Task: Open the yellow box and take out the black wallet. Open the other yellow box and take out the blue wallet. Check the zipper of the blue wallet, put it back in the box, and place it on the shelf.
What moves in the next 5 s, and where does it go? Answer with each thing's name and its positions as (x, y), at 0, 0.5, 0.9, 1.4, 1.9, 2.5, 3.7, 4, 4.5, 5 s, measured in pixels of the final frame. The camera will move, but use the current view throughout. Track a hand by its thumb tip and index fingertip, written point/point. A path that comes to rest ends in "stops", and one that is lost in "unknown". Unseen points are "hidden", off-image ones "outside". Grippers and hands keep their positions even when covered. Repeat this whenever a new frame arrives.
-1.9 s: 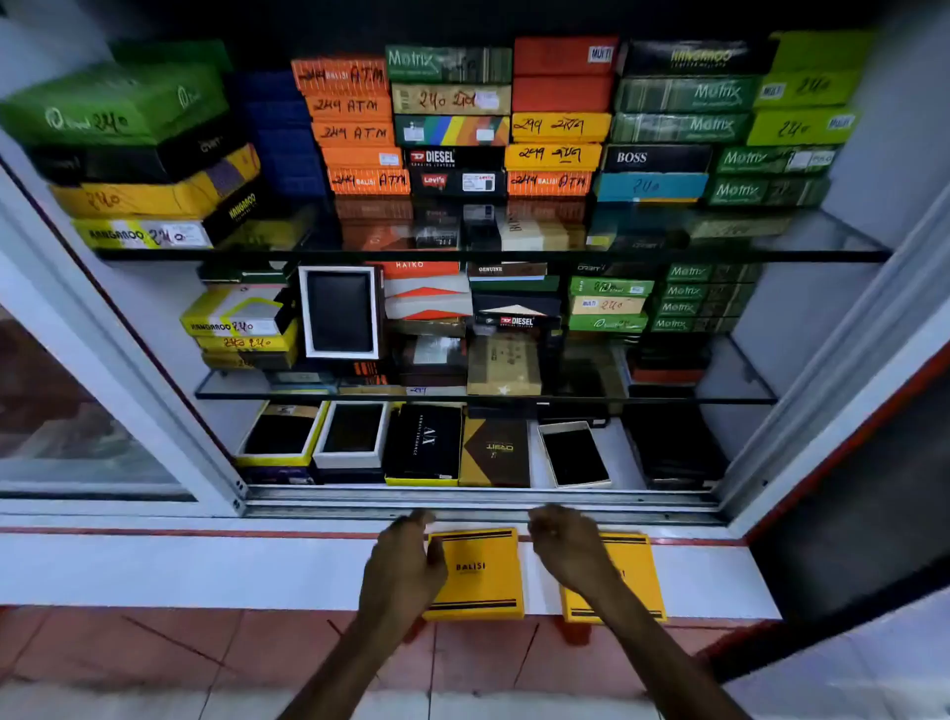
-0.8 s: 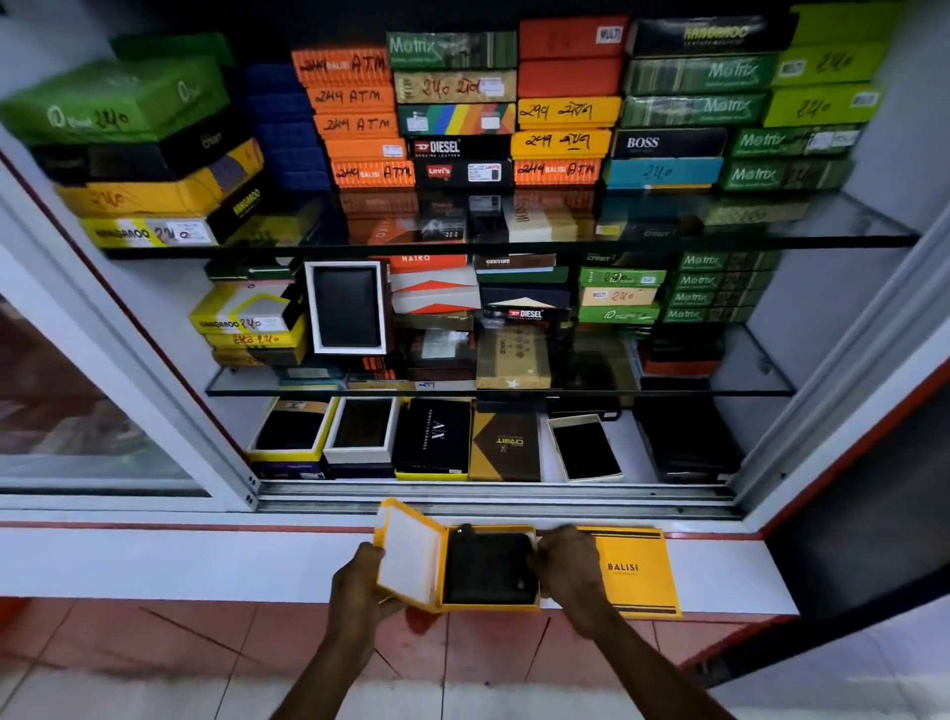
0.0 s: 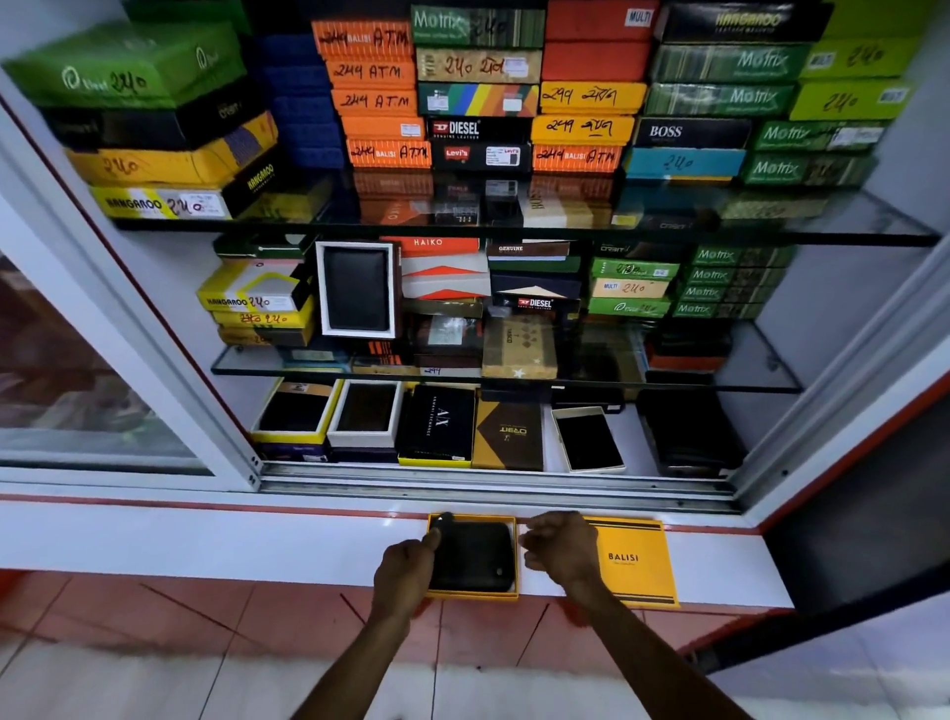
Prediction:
yellow Balisi box lid: (625, 560) (623, 559) (628, 548) (571, 533) (559, 551) hidden hidden hidden hidden hidden
blue zip wallet: hidden hidden hidden (626, 560) (619, 551) (607, 559) (605, 495) (584, 458) (539, 366) (534, 317)
left hand: (435, 531)/(442, 559) (563, 541)/(562, 527) (672, 538)/(594, 514) (569, 503)/(581, 530) (546, 540)/(549, 529) (573, 513)/(587, 532) (593, 471)/(597, 461) (583, 424)/(579, 417) (501, 351)/(512, 357) (500, 332)/(519, 347)
right hand: (528, 544)/(525, 537) (667, 525)/(657, 549) (683, 506)/(653, 527) (680, 561)/(689, 581) (681, 558)/(693, 572) (633, 553)/(635, 526) (641, 446)/(626, 421) (610, 407)/(591, 384) (630, 336)/(624, 328) (557, 373)/(555, 367)

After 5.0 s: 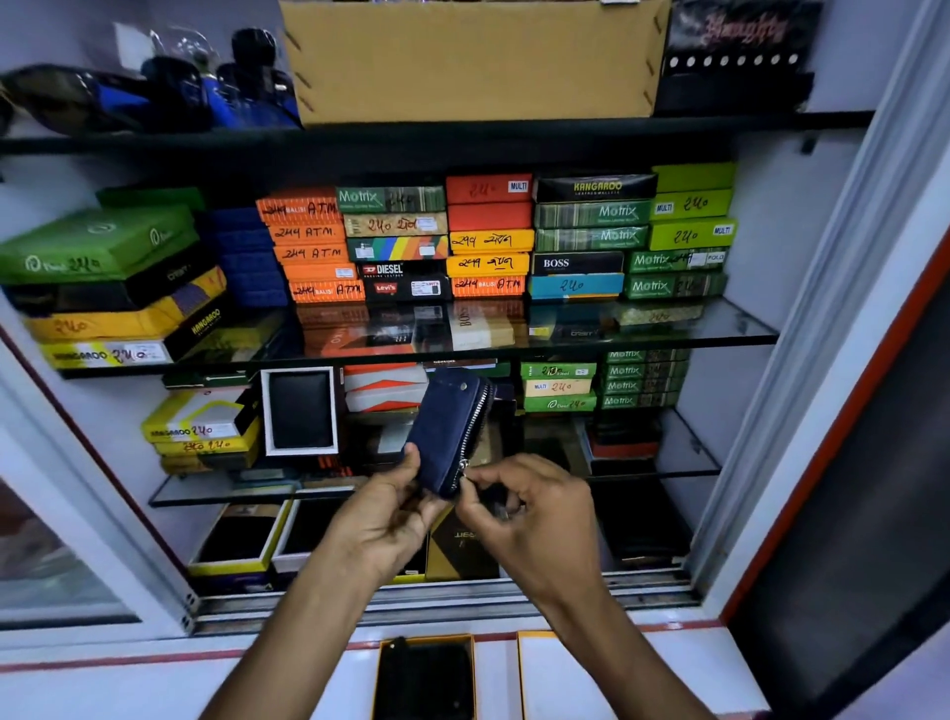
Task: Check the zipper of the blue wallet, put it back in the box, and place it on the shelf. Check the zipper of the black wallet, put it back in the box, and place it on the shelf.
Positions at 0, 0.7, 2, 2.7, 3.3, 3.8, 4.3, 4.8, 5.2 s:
yellow wallet box: (561, 680) (561, 680) (561, 680) (561, 680) (574, 667) (548, 497) (543, 400) stops
blue zip wallet: (450, 432) (445, 462) (525, 503) (570, 660) (569, 672) (544, 499) (543, 404) stops
left hand: (424, 446)/(443, 459) (405, 467)/(420, 458) (469, 534)/(485, 514) (542, 664)/(532, 649) (543, 666)/(539, 663) (494, 499)/(486, 476) (515, 417)/(505, 379) (483, 440)/(477, 401) (399, 646)/(396, 637)
right hand: (467, 485)/(466, 480) (529, 428)/(525, 426) (577, 515)/(576, 491) (612, 653)/(612, 674) (611, 658)/(611, 674) (597, 489)/(596, 474) (579, 397)/(584, 381) (579, 413)/(582, 381) (470, 651)/(461, 661)

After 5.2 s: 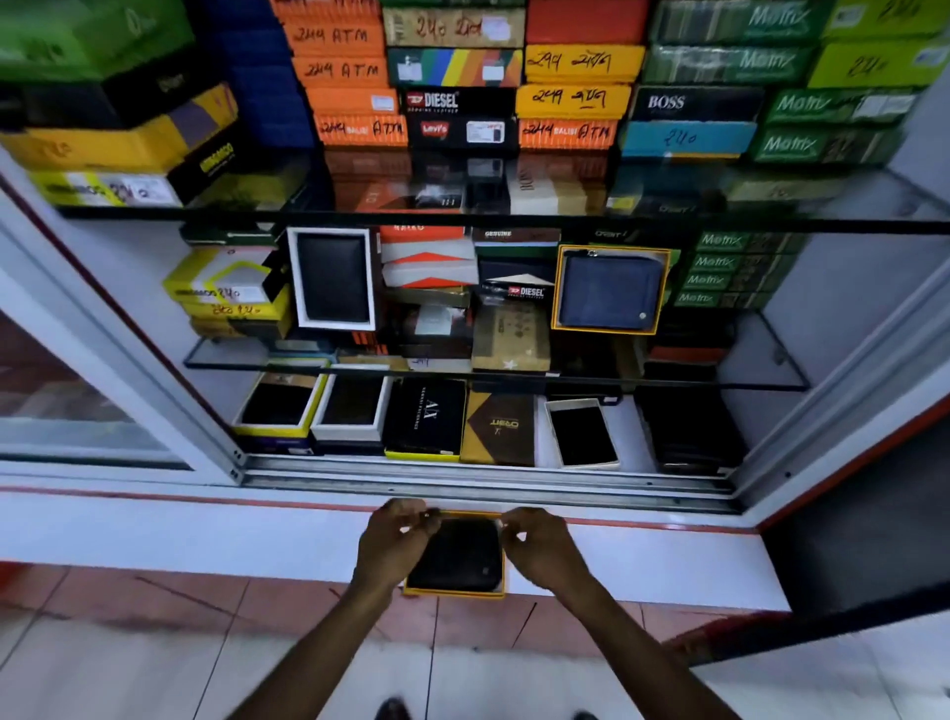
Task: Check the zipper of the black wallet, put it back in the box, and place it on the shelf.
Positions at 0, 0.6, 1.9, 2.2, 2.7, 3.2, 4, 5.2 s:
black zip wallet: (456, 554) (451, 550) (455, 402) (476, 340) (475, 341) (480, 449) (496, 412) (461, 555)
left hand: (434, 520)/(432, 512) (424, 538)/(417, 538) (419, 375)/(435, 368) (440, 344)/(462, 354) (439, 346)/(462, 356) (456, 399)/(482, 395) (449, 447)/(454, 408) (435, 549)/(415, 535)
right hand: (503, 532)/(493, 539) (459, 536)/(482, 529) (546, 385)/(541, 373) (501, 397)/(504, 392) (529, 363)/(525, 352) (499, 363)/(490, 356) (545, 433)/(554, 406) (488, 554)/(501, 541)

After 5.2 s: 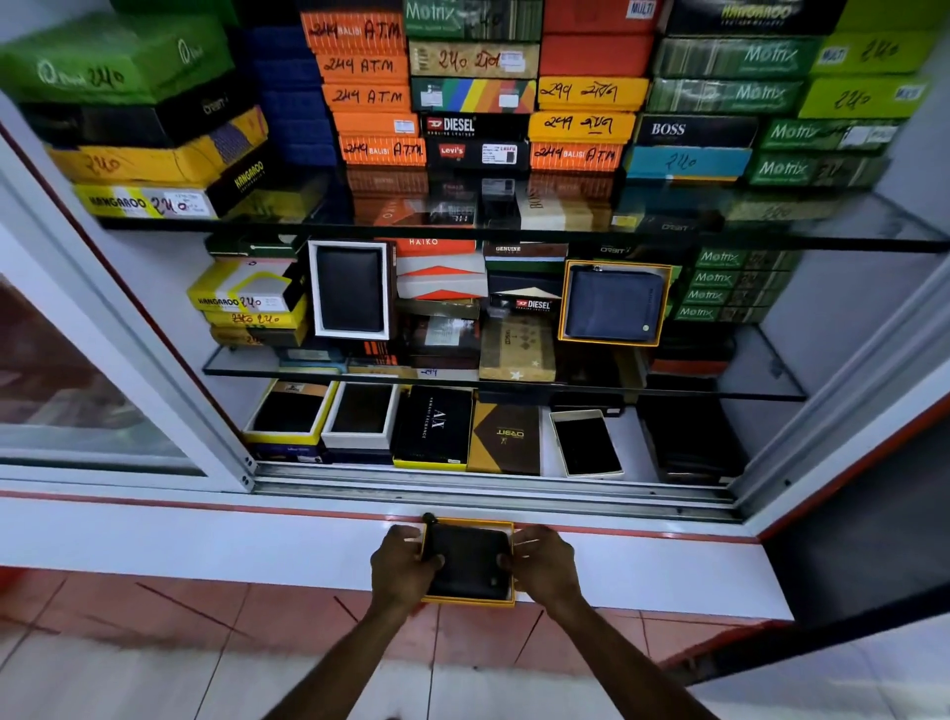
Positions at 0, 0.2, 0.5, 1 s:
yellow wallet box: (469, 561) (469, 537) (473, 389) (480, 295)
black zip wallet: (469, 561) (469, 537) (472, 390) (480, 300)
left hand: (444, 555)/(424, 542) (437, 536)/(427, 520) (431, 393)/(418, 362) (467, 315)/(450, 285)
right hand: (497, 560)/(509, 547) (513, 539)/(522, 527) (523, 393)/(532, 372) (507, 309)/(535, 280)

